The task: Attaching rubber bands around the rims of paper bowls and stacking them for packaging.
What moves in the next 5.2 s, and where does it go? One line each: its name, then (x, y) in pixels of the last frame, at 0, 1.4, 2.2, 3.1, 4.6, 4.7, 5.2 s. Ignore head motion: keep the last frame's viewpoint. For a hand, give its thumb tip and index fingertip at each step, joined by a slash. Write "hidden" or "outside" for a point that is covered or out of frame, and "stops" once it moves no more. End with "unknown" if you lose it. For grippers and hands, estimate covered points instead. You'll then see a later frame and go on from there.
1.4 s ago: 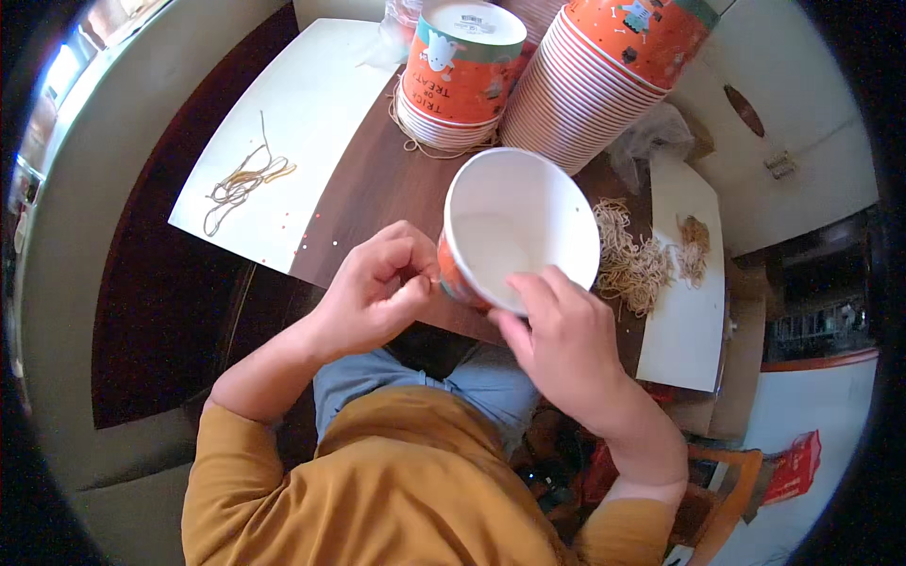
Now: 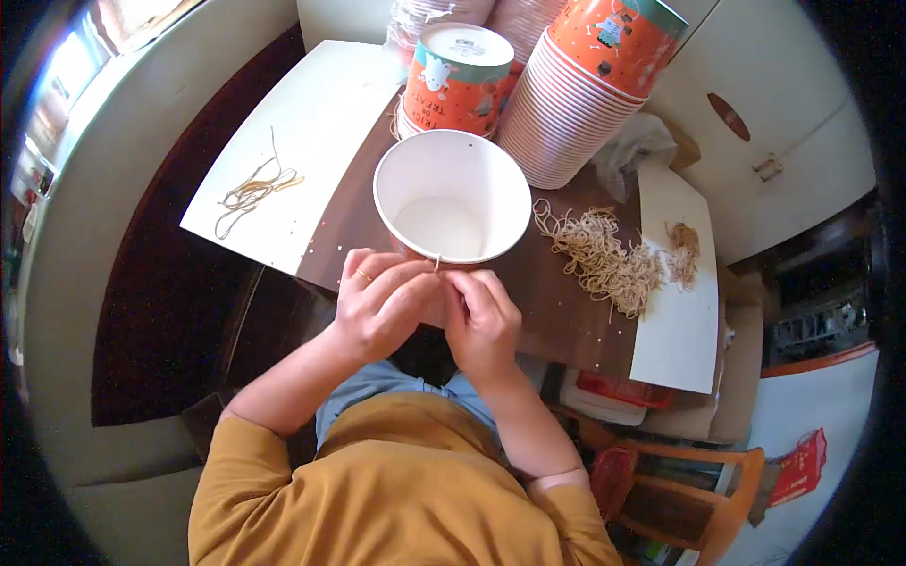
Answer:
orange paper bucket with white interior: (452, 201) (392, 184) (384, 184) (402, 178) (445, 208) (463, 203) (458, 203)
beige string: (437, 265) (403, 249) (393, 261) (389, 255) (417, 288) (425, 267) (496, 180)
left hand: (423, 288)/(431, 276) (391, 268)/(390, 256) (376, 268)/(379, 261) (379, 270)/(379, 266) (336, 325)/(330, 327) (321, 301)/(318, 309) (424, 204)/(405, 226)
right hand: (449, 283)/(450, 273) (420, 252)/(404, 250) (423, 244)/(409, 242) (399, 262)/(398, 249) (515, 257)/(508, 245) (538, 250)/(527, 215) (590, 173)/(574, 195)

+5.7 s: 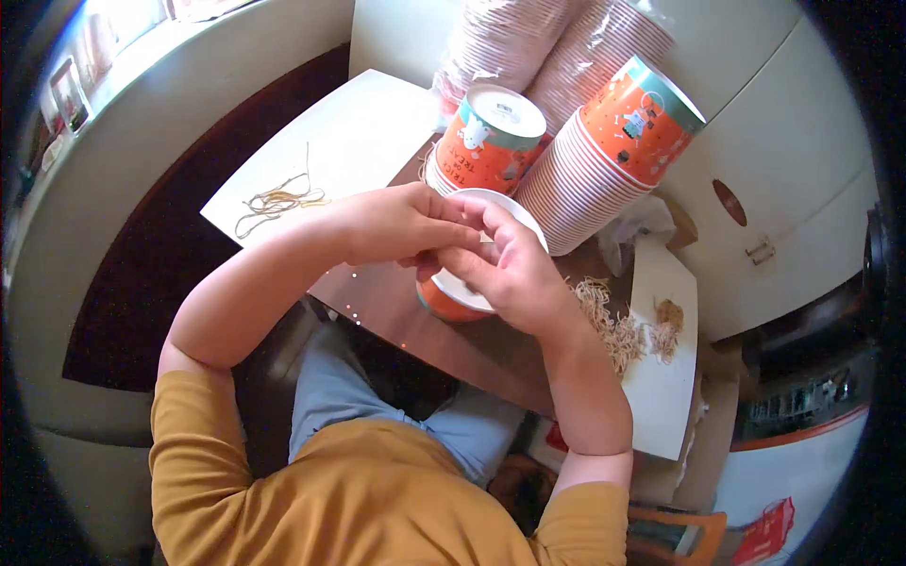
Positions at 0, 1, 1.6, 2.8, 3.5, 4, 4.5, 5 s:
orange paper bucket with white interior: (474, 262) (500, 305) (505, 314) (506, 313) (491, 286) (478, 301) (482, 280) (470, 291)
beige string: (481, 243) (480, 279) (554, 312) (554, 313) (458, 320) (443, 304) (430, 303) (424, 337)
left hand: (475, 240)/(455, 263) (450, 278)/(451, 266) (425, 309)/(433, 293) (428, 308)/(436, 294) (416, 318)/(418, 325) (445, 318)/(452, 317) (427, 309)/(432, 308) (404, 338)/(411, 332)
right hand: (449, 254)/(442, 210) (486, 273)/(484, 277) (463, 304)/(462, 306) (450, 302)/(449, 306) (484, 365)/(494, 334) (464, 271)/(473, 248) (441, 334)/(447, 323) (424, 366)/(429, 358)

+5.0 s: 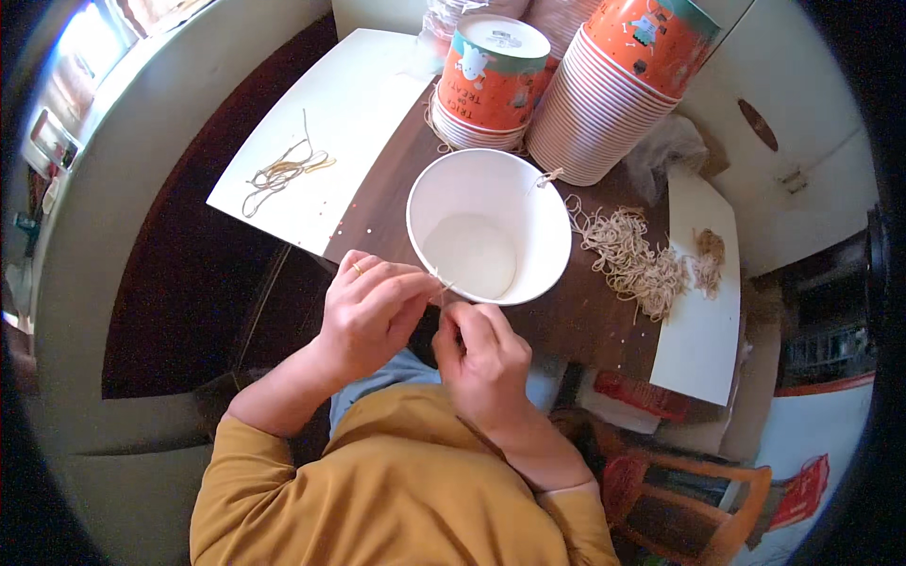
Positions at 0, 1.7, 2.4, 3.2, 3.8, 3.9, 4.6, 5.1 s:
orange paper bucket with white interior: (488, 228) (426, 184) (431, 180) (443, 180) (364, 173) (381, 170) (434, 18) (504, 9)
beige string: (443, 286) (424, 230) (409, 223) (401, 216) (361, 246) (360, 233) (409, 201) hidden
left hand: (422, 290)/(428, 282) (413, 266)/(414, 258) (425, 273)/(420, 264) (392, 237)/(403, 258) (385, 287)/(388, 293) (372, 279)/(385, 281) (372, 68)/(366, 8) (473, 80)/(456, 6)
right hand: (448, 318)/(452, 309) (445, 250)/(428, 253) (449, 275)/(476, 230) (502, 213)/(542, 151) (429, 131)/(442, 122) (444, 139)/(445, 137) (494, 101)/(540, 16) (515, 12)/outside

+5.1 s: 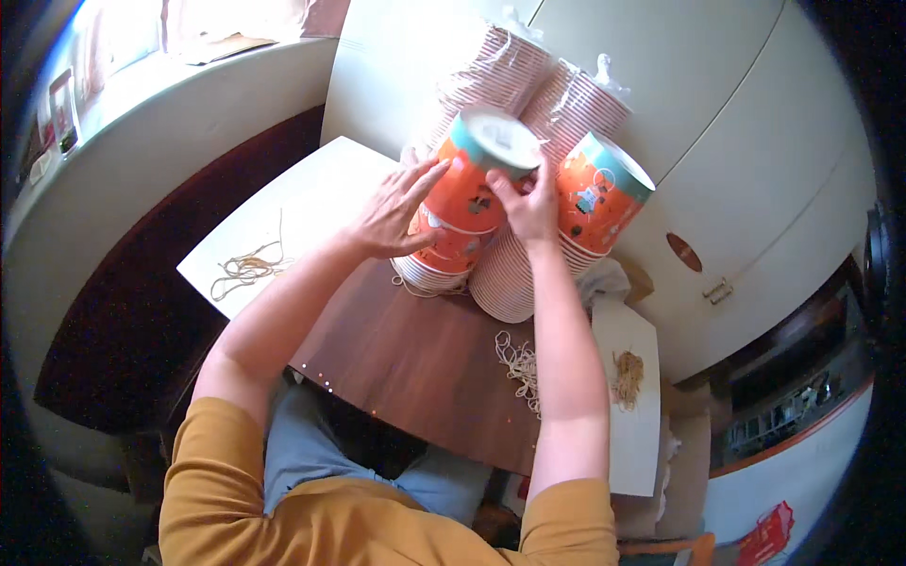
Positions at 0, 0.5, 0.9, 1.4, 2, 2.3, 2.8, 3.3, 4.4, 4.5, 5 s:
orange paper bucket with white interior: (478, 173) (461, 209) stops
orange paper bucket with white interior: (603, 192) (582, 188) (634, 151) (498, 291) (448, 363) stops
beige string: hidden hidden hidden hidden hidden (598, 292) (650, 325) (628, 313) (608, 347) (601, 350) (540, 415)
tangled beige string: hidden hidden hidden hidden hidden (557, 311) (642, 373) (513, 328) (415, 286) stops
left hand: (439, 229)/(441, 159) (417, 252)/(405, 217) (466, 296)/(469, 262) (436, 265)/(441, 248) (394, 313)/(396, 289) (524, 292)/(524, 269) (583, 300)/(576, 295) (552, 283)/(542, 302) (537, 439)/(550, 412) (540, 443)/(547, 423) (524, 436)/(507, 441)
right hand: (486, 174)/(519, 146) (593, 169)/(628, 147) (656, 123)/(679, 119) (553, 334)/(539, 325) (515, 325)/(519, 325) (631, 288)/(621, 287) (673, 304)/(663, 307) (654, 326)/(650, 332) (636, 345)/(629, 354) (632, 348)/(626, 359) (617, 363)/(613, 368)

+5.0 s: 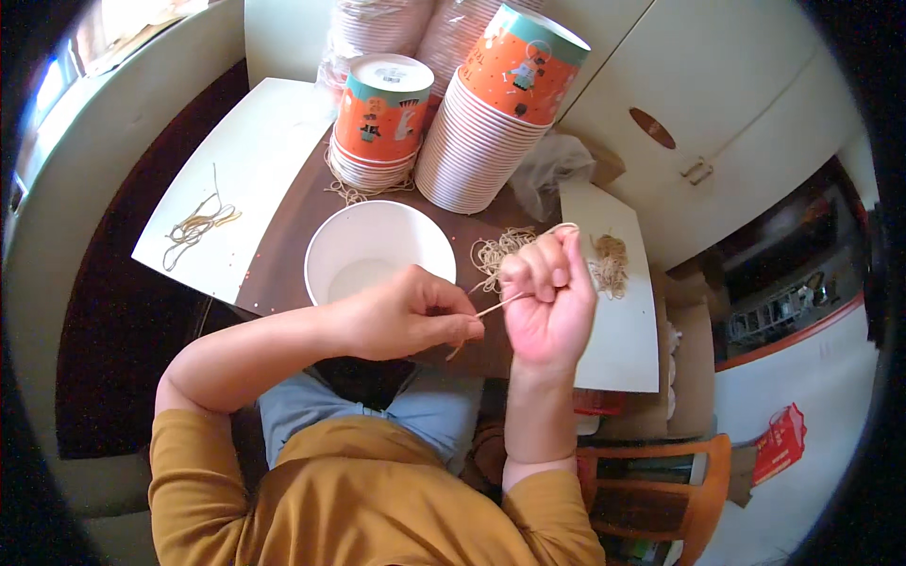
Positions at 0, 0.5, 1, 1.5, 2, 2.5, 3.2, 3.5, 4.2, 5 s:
orange paper bucket with white interior: (379, 260) (379, 260) (379, 260) (379, 260) (379, 260) (395, 299) (395, 306) (394, 305) (417, 251) (397, 240)
beige string: (494, 306) (467, 294) (438, 309) (425, 312) (395, 338) (366, 254) (357, 258) (358, 255) (405, 282) (383, 301)
left hand: (479, 334)/(465, 342) (454, 321)/(434, 331) (436, 298)/(425, 325) (421, 315)/(418, 324) (377, 347)/(380, 337) (340, 273)/(342, 232) (335, 243)/(343, 239) (338, 246)/(346, 241) (351, 274)/(342, 274) (375, 322)/(383, 301)
right hand: (578, 232)/(573, 238) (498, 298)/(543, 245) (440, 312)/(441, 292) (428, 317)/(425, 299) (406, 339)/(401, 329) (369, 253)/(373, 262) (363, 256)/(365, 267) (360, 253)/(361, 263) (394, 322)/(409, 256) (357, 350)/(355, 333)

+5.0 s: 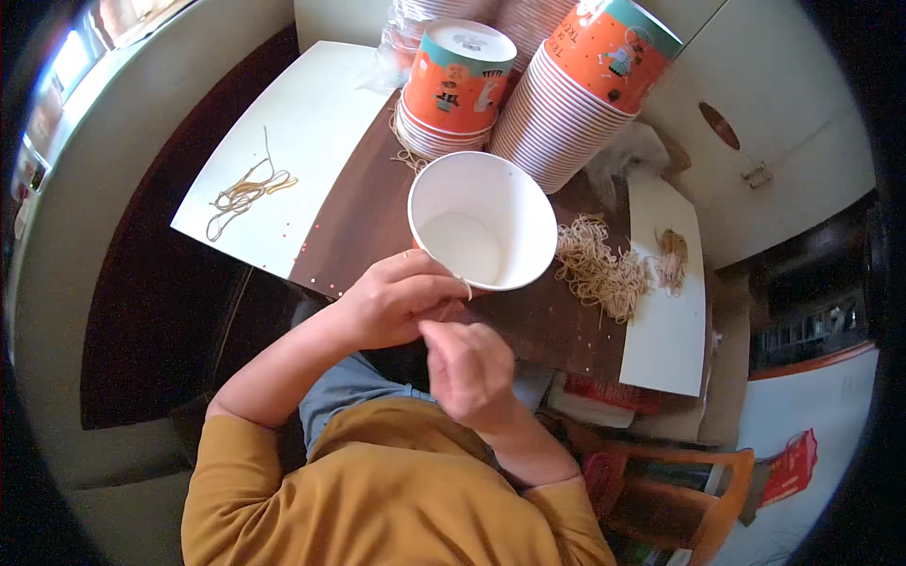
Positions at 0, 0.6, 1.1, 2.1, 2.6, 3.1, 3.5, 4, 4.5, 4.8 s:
orange paper bucket with white interior: (481, 222) (476, 223) (419, 197) (407, 194) (436, 195) (411, 192) (384, 195) (384, 198) (387, 200) (372, 203)
beige string: (464, 289) (449, 286) (421, 274) (391, 280) (386, 275) (394, 281) (389, 288) (398, 271) (399, 276) (390, 283)
left hand: (452, 309)/(464, 288) (429, 306)/(443, 295) (417, 280)/(415, 271) (386, 279)/(383, 270) (379, 273)/(378, 270) (387, 278)/(385, 273) (384, 279)/(383, 273) (382, 286)/(386, 271) (390, 289)/(391, 280) (378, 288)/(379, 283)
right hand: (432, 340)/(434, 323) (469, 306)/(472, 290) (432, 277)/(437, 264) (406, 268)/(396, 257) (410, 271)/(398, 264) (408, 271)/(401, 264) (405, 270)/(391, 263) (416, 269)/(397, 263) (419, 264)/(407, 265) (422, 258)/(406, 263)

